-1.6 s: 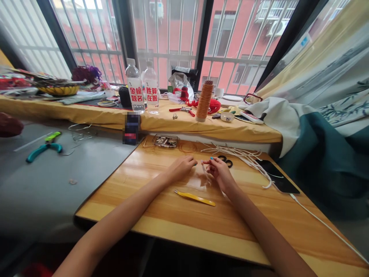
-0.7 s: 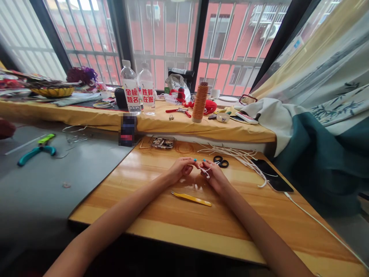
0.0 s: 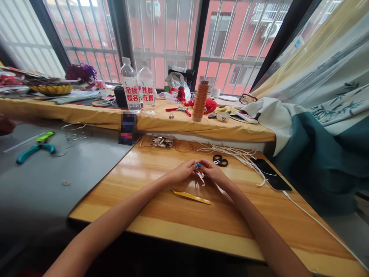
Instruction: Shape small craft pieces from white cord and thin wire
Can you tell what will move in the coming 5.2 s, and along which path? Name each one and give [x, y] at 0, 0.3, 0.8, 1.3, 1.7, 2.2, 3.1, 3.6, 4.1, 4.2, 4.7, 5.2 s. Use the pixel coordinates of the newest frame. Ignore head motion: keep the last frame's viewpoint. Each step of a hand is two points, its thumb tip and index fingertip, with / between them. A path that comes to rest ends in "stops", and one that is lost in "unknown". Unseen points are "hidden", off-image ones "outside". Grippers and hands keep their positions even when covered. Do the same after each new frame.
short white cord piece: [199, 174] [201, 175] [199, 174] [197, 173] [195, 174] [199, 169] [205, 170] [203, 171] [197, 176] stops
left hand: [198, 166]/[200, 169] [199, 167]/[200, 170] [195, 164]/[194, 167] [195, 161]/[193, 165] [197, 168]/[198, 165] [195, 166]/[197, 160] [199, 166]/[199, 169] [196, 161]/[195, 165] [198, 166]/[196, 169] stops
right hand: [196, 167]/[197, 168] [197, 167]/[197, 169] [200, 161]/[198, 165] [198, 170]/[196, 174] [198, 168]/[195, 170] [201, 161]/[199, 168] [204, 160]/[204, 166] [202, 160]/[203, 167] [197, 165]/[200, 172] stops

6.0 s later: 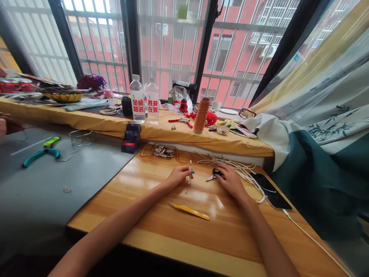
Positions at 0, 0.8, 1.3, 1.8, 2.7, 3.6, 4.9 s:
short white cord piece: [190, 171] [185, 168] [184, 167] [184, 166] [188, 169] [189, 171] [192, 174]
black-handled scissors: [216, 175] [210, 182] [205, 180] [201, 179] [198, 185] stops
left hand: [195, 172]/[194, 176] [188, 166]/[187, 171] [187, 166]/[186, 171] [187, 164]/[188, 167] [193, 171]/[194, 176] [191, 172]/[195, 174] [191, 173]/[193, 179]
right hand: [216, 173]/[213, 170] [218, 181]/[218, 184] [210, 185]/[209, 182] [199, 184]/[200, 184] [190, 187]/[198, 194] [190, 186]/[199, 195] [191, 185]/[200, 197]

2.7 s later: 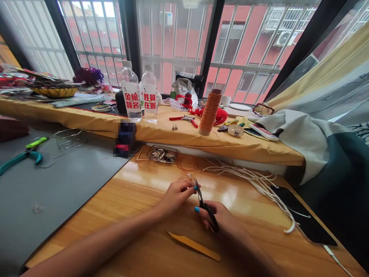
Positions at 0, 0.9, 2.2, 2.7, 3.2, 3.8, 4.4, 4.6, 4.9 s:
short white cord piece: [191, 183] [192, 185] [195, 190] [195, 189] [194, 188] [194, 189] [194, 187] stops
left hand: [197, 187]/[199, 192] [194, 187]/[200, 189] [195, 189]/[198, 197] [195, 189]/[198, 195] [195, 188]/[198, 194] [192, 189]/[192, 192] stops
right hand: [193, 209]/[203, 218] [192, 208]/[204, 220] [193, 207]/[205, 223] [193, 206]/[203, 220] [194, 204]/[205, 221] [194, 211]/[203, 227] stops

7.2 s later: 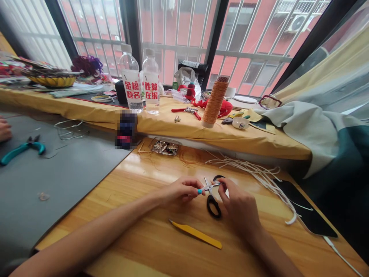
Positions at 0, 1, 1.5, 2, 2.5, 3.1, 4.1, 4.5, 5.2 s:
short white cord piece: [208, 188] [212, 189] [194, 167] [190, 165] [187, 166] [191, 170] [193, 172] [193, 172] [196, 175]
yellow tweezers: [197, 234] [197, 234] [197, 234] [192, 239] [200, 216] [209, 194] [209, 192] [209, 192] [216, 195]
left hand: [200, 192]/[203, 194] [207, 199]/[204, 203] [196, 174]/[196, 180] [193, 173]/[193, 178] [191, 172]/[189, 179] [194, 175]/[192, 183] [196, 176]/[194, 184] [196, 176]/[194, 184] [198, 180]/[198, 187]
right hand: [222, 185]/[219, 182] [230, 180]/[230, 178] [208, 199]/[211, 196] [194, 221]/[196, 218] [209, 223]/[203, 223] [209, 196]/[200, 183] [207, 195]/[202, 180] [207, 195]/[202, 181] [210, 195]/[204, 190]

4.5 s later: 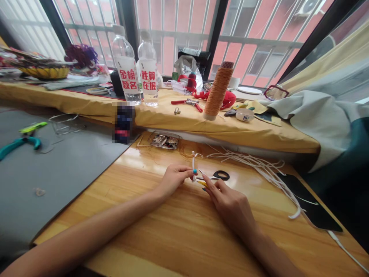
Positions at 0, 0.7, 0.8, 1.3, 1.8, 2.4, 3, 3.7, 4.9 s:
short white cord piece: [194, 166] [197, 169] [197, 170] [208, 176] [213, 180] [215, 191] [214, 189] [205, 175] [206, 176]
yellow tweezers: [211, 187] [218, 189] [218, 190] [213, 192] [213, 194] [217, 201] [216, 201] hidden [221, 191]
left hand: [197, 170]/[195, 179] [199, 175]/[199, 182] [200, 176]/[200, 182] [202, 183]/[208, 180] [203, 188]/[207, 184] [204, 189]/[203, 189] [201, 186]/[201, 187] [203, 181]/[197, 183] [202, 183]/[202, 182]
right hand: [208, 189]/[204, 176] [212, 189]/[205, 185] [212, 190]/[205, 188] [210, 188]/[207, 196] [207, 191]/[215, 203] [210, 196]/[214, 204] [205, 192]/[206, 200] [211, 191]/[204, 184] [216, 191]/[202, 181]

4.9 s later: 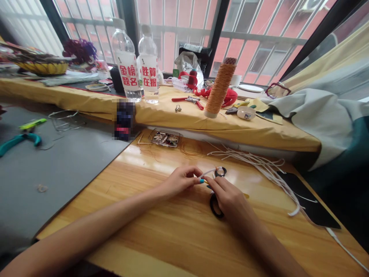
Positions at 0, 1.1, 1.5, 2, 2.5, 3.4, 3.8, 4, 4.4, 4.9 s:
short white cord piece: [206, 174] [207, 168] [203, 172] [203, 173] [196, 181] [197, 181] [197, 182] [197, 182] [198, 182] [200, 184]
left hand: [203, 180]/[203, 180] [204, 182]/[200, 182] [205, 183]/[201, 183] [204, 179]/[199, 186] [199, 170]/[199, 171] [198, 172]/[197, 178] [198, 174]/[199, 178] [197, 174]/[198, 178] [197, 175]/[199, 180] [198, 177]/[201, 181]
right hand: [216, 189]/[203, 179] [213, 189]/[207, 183] [217, 189]/[209, 182] [215, 186]/[211, 181] [210, 192]/[205, 188] [208, 191]/[201, 184] [211, 196]/[202, 188] [211, 193]/[201, 186] stops

